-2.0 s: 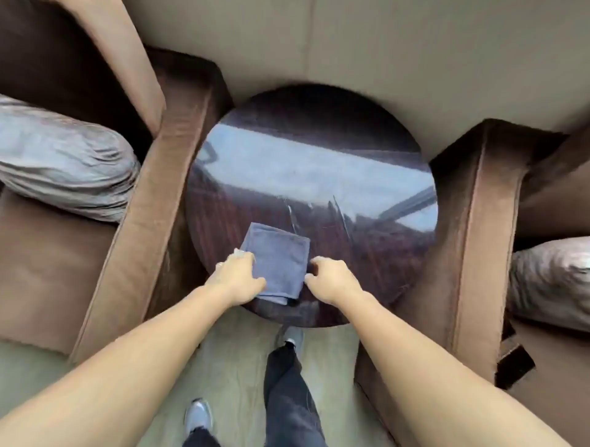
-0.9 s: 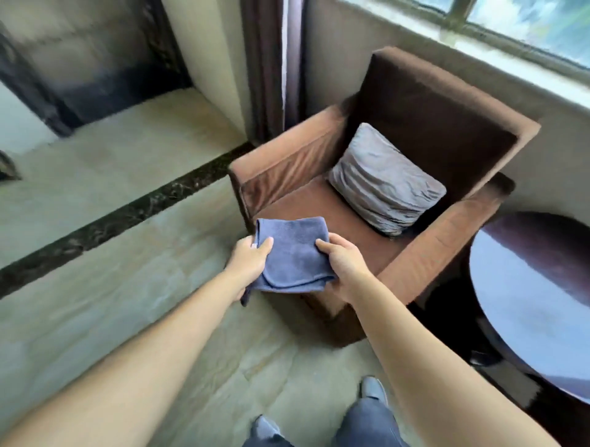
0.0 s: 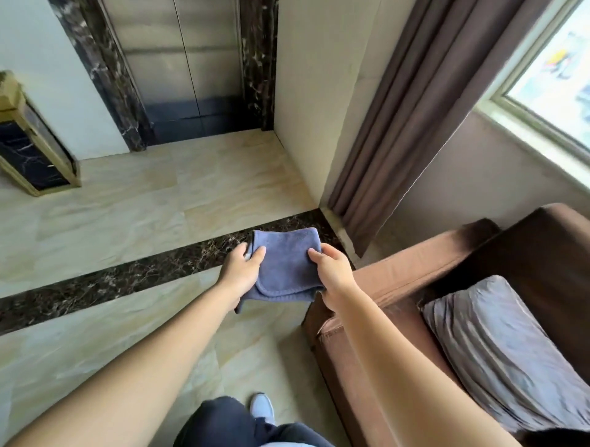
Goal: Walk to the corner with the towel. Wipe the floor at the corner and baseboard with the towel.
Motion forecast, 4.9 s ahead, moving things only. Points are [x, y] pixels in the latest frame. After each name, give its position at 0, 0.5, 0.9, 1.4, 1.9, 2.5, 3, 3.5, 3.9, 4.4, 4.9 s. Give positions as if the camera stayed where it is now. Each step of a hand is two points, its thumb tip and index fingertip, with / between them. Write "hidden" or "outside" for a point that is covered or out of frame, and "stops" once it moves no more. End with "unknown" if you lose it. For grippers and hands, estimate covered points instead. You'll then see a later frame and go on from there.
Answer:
folded blue-gray towel: [286, 265] [296, 164] [304, 153] [299, 196] [294, 184] [293, 181] [293, 181] [288, 174] [289, 174] [276, 149] [270, 139]
left hand: [263, 248]/[260, 260] [282, 155]/[281, 159] [291, 149]/[289, 153] [295, 198]/[292, 199] [284, 189]/[279, 185] [281, 190]/[276, 185] [276, 178]/[269, 172] [274, 175]/[267, 171] [273, 173]/[268, 172] [266, 160]/[259, 155] [263, 153]/[257, 151]
right hand: [310, 253]/[304, 258] [311, 159]/[307, 161] [316, 151]/[315, 152] [303, 195]/[306, 188] [288, 183]/[290, 178] [286, 181]/[289, 176] [286, 181]/[288, 177] [287, 175]/[285, 171] [286, 178]/[285, 173] [270, 150]/[271, 146] [264, 142]/[265, 137]

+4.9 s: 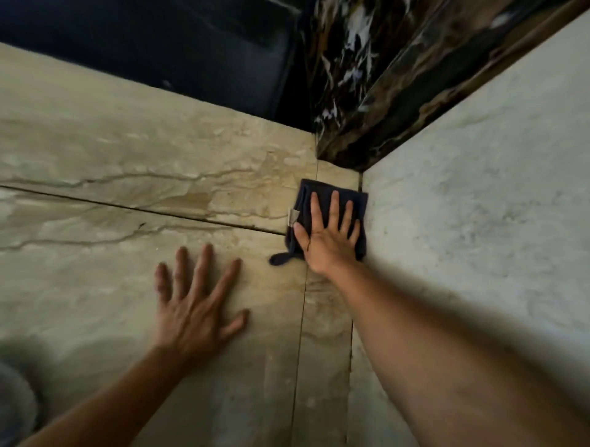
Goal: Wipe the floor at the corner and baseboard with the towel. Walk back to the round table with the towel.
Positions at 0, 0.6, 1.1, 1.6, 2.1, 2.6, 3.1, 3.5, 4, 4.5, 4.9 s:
folded blue-gray towel: [329, 220] [328, 211] [277, 147] [275, 89] [263, 42] [267, 89] [265, 80] [264, 132] [259, 146] [220, 109] hidden
left hand: [249, 312]/[235, 261] [229, 127]/[215, 94] [225, 129]/[214, 104] [222, 125]/[212, 103] [220, 124]/[211, 102] [219, 131]/[211, 106] [219, 126]/[210, 103] [219, 124]/[212, 102] [245, 124]/[226, 118] [198, 102]/[209, 94] unknown
right hand: [296, 222]/[314, 195] [298, 216]/[319, 191] [247, 156]/[250, 130] [247, 93]/[258, 70] [231, 39]/[242, 20] [235, 96]/[245, 70] [237, 86]/[243, 63] [242, 129]/[244, 115] [278, 139]/[292, 133] [253, 120]/[248, 109] outside

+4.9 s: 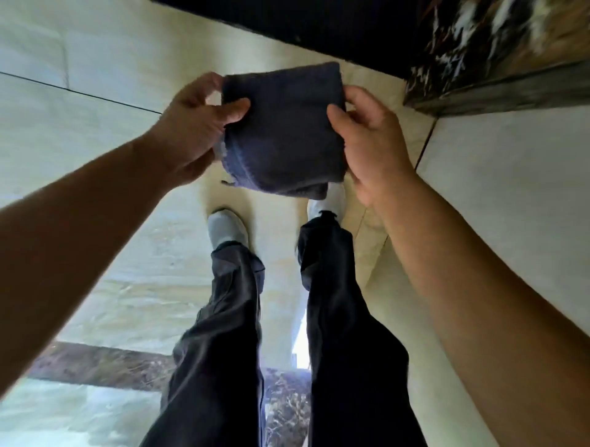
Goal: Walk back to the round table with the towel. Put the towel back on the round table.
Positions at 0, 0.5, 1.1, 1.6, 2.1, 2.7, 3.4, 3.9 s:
folded blue-gray towel: [283, 130] hidden hidden outside outside outside outside outside

